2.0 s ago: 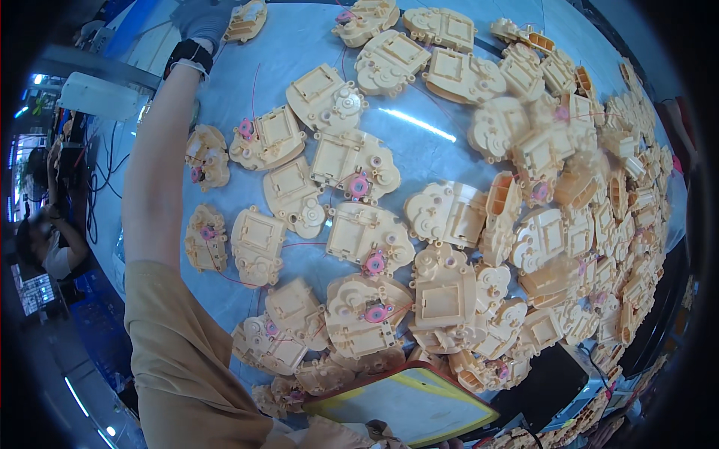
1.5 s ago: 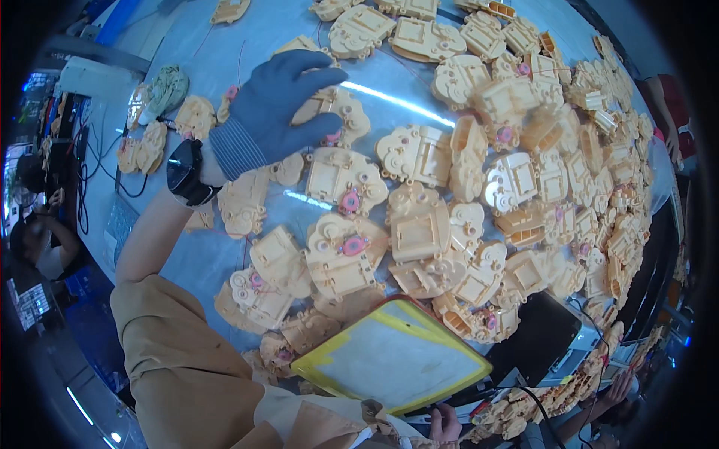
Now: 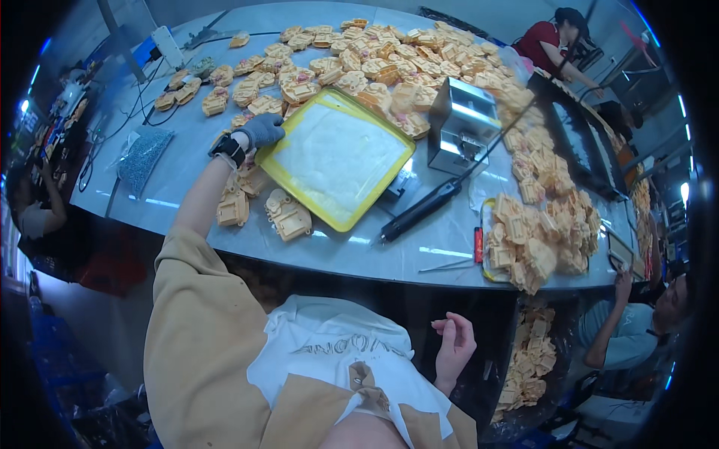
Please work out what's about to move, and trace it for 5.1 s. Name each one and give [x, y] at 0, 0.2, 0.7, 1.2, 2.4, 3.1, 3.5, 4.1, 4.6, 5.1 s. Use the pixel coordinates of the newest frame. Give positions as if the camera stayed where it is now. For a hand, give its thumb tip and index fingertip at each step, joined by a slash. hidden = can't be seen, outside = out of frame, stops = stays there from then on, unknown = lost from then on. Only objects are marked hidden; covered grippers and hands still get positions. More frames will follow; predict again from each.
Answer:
yellow tray with white lining: [335, 157] [330, 133] [436, 216] [600, 205] [553, 111] hidden hidden hidden hidden hidden
black electric screwdriver: [421, 210] [421, 210] [421, 210] [421, 210] [421, 210] [424, 212] [472, 192] [475, 191] [485, 194] [482, 191]
tan plastic gearbox housing: hidden hidden hidden [329, 185] [329, 185] [335, 181] [360, 166] [403, 169] [402, 173] [399, 184]
left hand: [281, 129]/[278, 126] [280, 94]/[280, 99] [331, 184]/[349, 172] [575, 189]/[575, 191] [336, 229]/[340, 197] [337, 201]/[339, 162] [363, 182]/[359, 148] [387, 170]/[404, 154] [395, 163]/[408, 155] [396, 173]/[408, 162]
right hand: [449, 321]/[446, 315] [439, 324]/[436, 318] [404, 280]/[409, 277] [384, 269]/[390, 259] [406, 321]/[401, 313] [429, 208]/[462, 201] [479, 209]/[493, 201] [464, 211]/[489, 211] [479, 215]/[512, 217] [476, 202]/[509, 211]

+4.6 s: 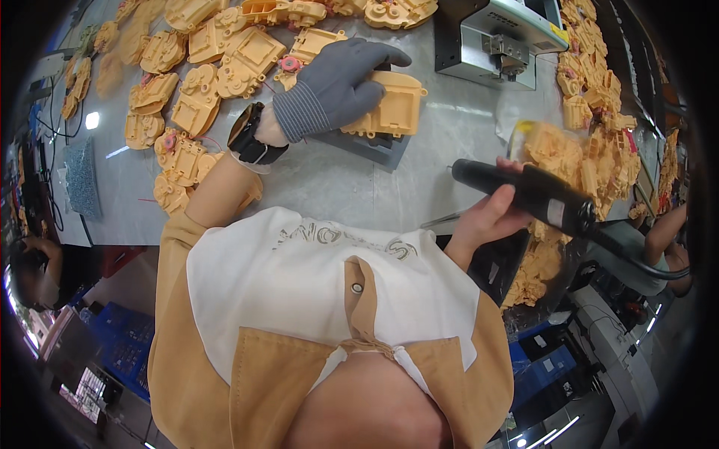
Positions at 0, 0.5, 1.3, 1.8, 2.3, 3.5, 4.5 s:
black electric screwdriver: [524, 194] [521, 190] [504, 213] [509, 197] [597, 75] [525, 223] [440, 195]
tan plastic gearbox housing: [384, 106] [380, 123] [385, 143] [387, 144] [397, 145] [400, 137] [401, 138]
gray assembly jig: [377, 144] [377, 144] [390, 178] [396, 176] [375, 140] stops
left hand: [370, 84]/[393, 62] [374, 98]/[393, 74] [382, 157]/[397, 99] [403, 177]/[409, 117] [386, 173]/[386, 116] [388, 170]/[386, 108] [390, 169]/[390, 110]
right hand: [505, 185]/[548, 179] [503, 157]/[547, 174] [483, 157]/[527, 165] [494, 158]/[542, 157] [579, 41]/[613, 48] [542, 201]/[603, 155] [464, 167]/[533, 142]

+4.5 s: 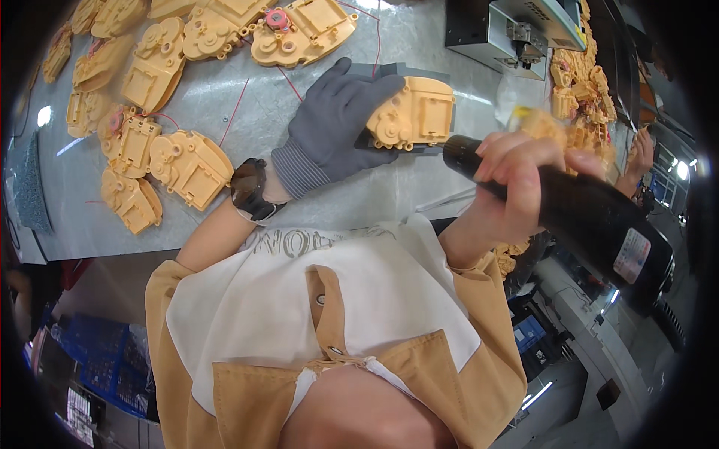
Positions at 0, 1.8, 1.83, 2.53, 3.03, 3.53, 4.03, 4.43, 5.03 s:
black electric screwdriver: [558, 205] [534, 220] [532, 217] [565, 185] [619, 82] [589, 162] [561, 91] [553, 103] [562, 236]
tan plastic gearbox housing: [410, 113] [420, 111] [419, 111] [418, 113] [416, 113] [416, 113] [416, 113] [409, 112] [439, 113]
left hand: [387, 148]/[399, 81] [388, 151]/[407, 76] [387, 151]/[408, 76] [381, 149]/[397, 76] [388, 154]/[401, 79] [391, 154]/[399, 76] [390, 155]/[400, 75] [396, 163]/[393, 65] [436, 106]/[414, 62]
right hand: [521, 159]/[585, 142] [499, 196]/[580, 160] [497, 192]/[578, 161] [532, 164]/[596, 119] [597, 39]/[622, 49] [562, 122]/[606, 87] [502, 42]/[564, 31] [477, 48]/[556, 39] [584, 228]/[608, 205]

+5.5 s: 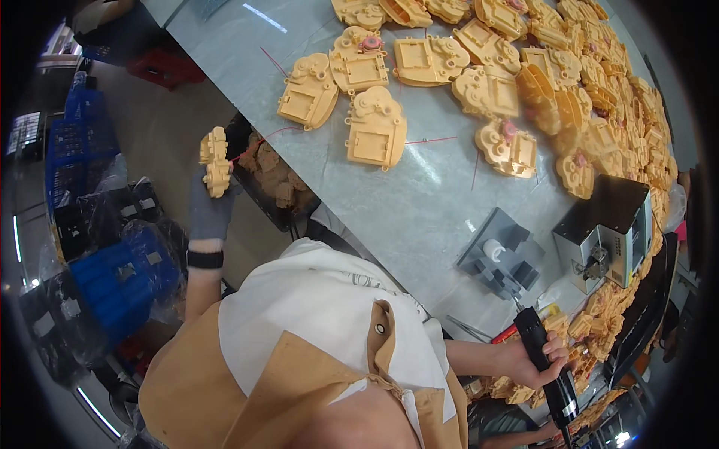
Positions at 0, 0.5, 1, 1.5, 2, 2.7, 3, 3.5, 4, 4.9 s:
black electric screwdriver: [546, 365] [542, 361] [546, 357] [534, 358] [534, 370] [631, 320] [597, 335] [637, 310] [564, 371] [568, 350]
tan plastic gearbox housing: [308, 91] [315, 93] [468, 214] [507, 250] [499, 253] [507, 257] stops
left hand: [211, 166]/[230, 159] [299, 102]/[298, 45] [444, 173]/[446, 159] [495, 239]/[509, 207] [478, 270]/[533, 256] [479, 270]/[528, 236] [477, 273]/[527, 235] [475, 267]/[522, 248] [479, 263]/[523, 238] [476, 265]/[525, 239]
right hand: [562, 362]/[576, 353] [556, 360]/[565, 351] [556, 336]/[569, 351] [546, 342]/[560, 346] [548, 362]/[566, 363] [642, 293]/[653, 307] [606, 307]/[623, 318] [641, 280]/[652, 293] [572, 354]/[607, 356] [564, 314]/[592, 331]

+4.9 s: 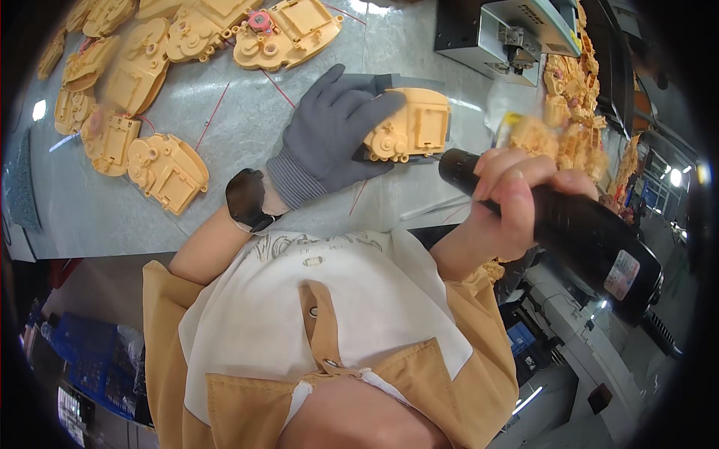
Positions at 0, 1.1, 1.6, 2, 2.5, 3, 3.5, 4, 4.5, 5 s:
black electric screwdriver: [554, 220] [594, 192] [618, 90] [561, 243] [530, 235] [525, 225] [513, 224] [501, 233] [487, 235] [627, 150]
right hand: [516, 175]/[577, 169] [591, 150]/[628, 146] [597, 48]/[621, 58] [553, 217]/[613, 193] [497, 201]/[570, 169] [493, 192]/[564, 155] [467, 185]/[545, 166] [464, 213]/[557, 167] [447, 217]/[536, 174] [620, 114]/[647, 114]

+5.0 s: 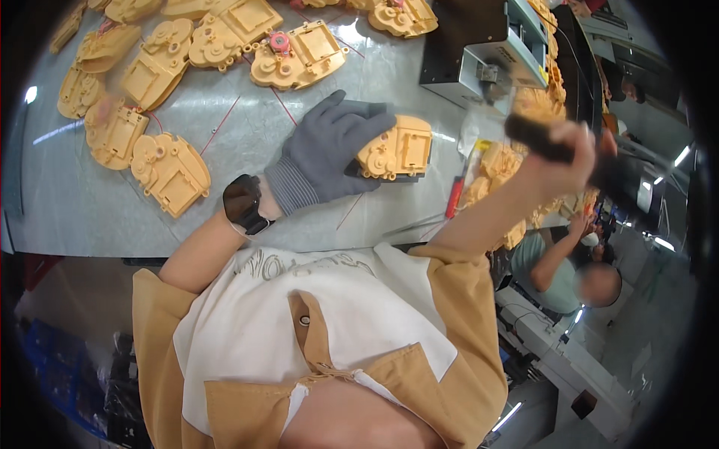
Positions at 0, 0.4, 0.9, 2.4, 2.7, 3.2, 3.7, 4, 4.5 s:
black electric screwdriver: [584, 163] [575, 116] [548, 174] [535, 244] [524, 223] [518, 205] [515, 249] stops
tan plastic gearbox housing: [394, 148] [390, 146] [396, 148] [401, 167] [106, 286] hidden hidden hidden hidden
tan plastic gearbox housing: [170, 172] [170, 172] [170, 172] [170, 172] [170, 172] [172, 175] [313, 200] [410, 155] [442, 151]
left hand: [372, 179]/[391, 118] [369, 178]/[391, 116] [372, 179]/[387, 111] [357, 177]/[397, 138] [120, 299]/[104, 280] [154, 197]/[156, 154] [328, 205]/[322, 133] [390, 189]/[430, 124] [415, 176]/[477, 124]
right hand: [577, 134]/[603, 131] [555, 90]/[578, 93] [520, 140]/[552, 113] [557, 237]/[573, 219] [547, 221]/[560, 194] [539, 207]/[552, 179] [526, 242]/[540, 224] stops

